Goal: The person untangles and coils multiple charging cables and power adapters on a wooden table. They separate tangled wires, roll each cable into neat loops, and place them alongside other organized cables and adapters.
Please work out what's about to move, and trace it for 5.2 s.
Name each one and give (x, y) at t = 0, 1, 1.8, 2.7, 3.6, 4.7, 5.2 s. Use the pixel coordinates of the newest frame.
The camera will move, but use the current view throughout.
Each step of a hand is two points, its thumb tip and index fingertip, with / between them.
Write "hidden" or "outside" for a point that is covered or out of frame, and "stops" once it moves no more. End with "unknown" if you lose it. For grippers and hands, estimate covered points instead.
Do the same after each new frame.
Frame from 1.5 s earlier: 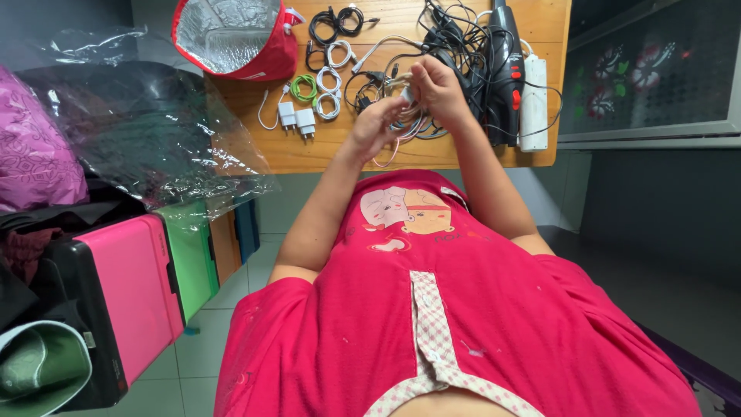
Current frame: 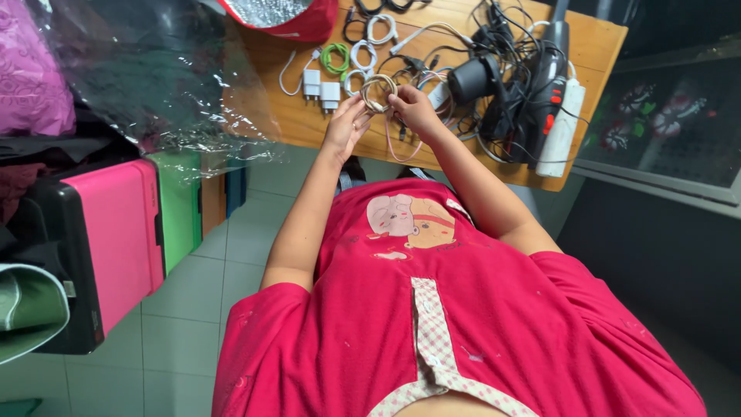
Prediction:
beige coiled cable: (379, 93) (335, 34) outside outside hidden hidden (417, 55)
pink charging cable: (401, 151) (401, 151) (401, 151) (401, 151) (402, 140) (455, 188) (536, 159)
left hand: (361, 104)/(365, 94) (320, 100)/(325, 94) (321, 96)/(326, 89) (330, 101)/(335, 96) (406, 158)/(401, 147) (440, 173)/(434, 170) (403, 147)/(401, 148)
right hand: (390, 96)/(387, 97) (340, 31)/(349, 21) outside outside (428, 151)/(425, 143) (456, 178)/(464, 176) outside

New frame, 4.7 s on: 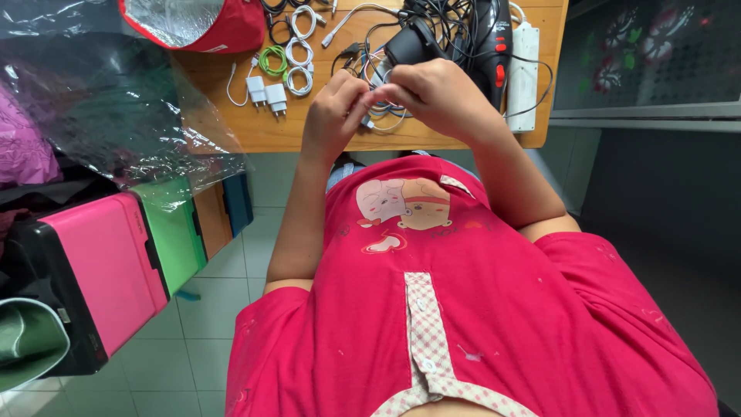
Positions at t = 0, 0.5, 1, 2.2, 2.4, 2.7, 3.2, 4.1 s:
pink charging cable: (375, 93) (462, 35) (464, 29) (418, 14) (388, 22) (351, 54) (364, 48) (370, 27)
left hand: (373, 94)/(367, 93) (348, 90)/(348, 92) (288, 66)/(294, 70) (401, 83)/(401, 70) (375, 65)/(376, 55) (369, 50)/(371, 42) (372, 48)/(389, 53) (383, 77)/(377, 69)
right hand: (381, 89)/(394, 89) (711, 33)/(692, 52) outside (420, 25)/(420, 11) (397, 46)/(401, 45) (391, 57)/(384, 78) (409, 47)/(404, 75) (385, 54)/(381, 49)

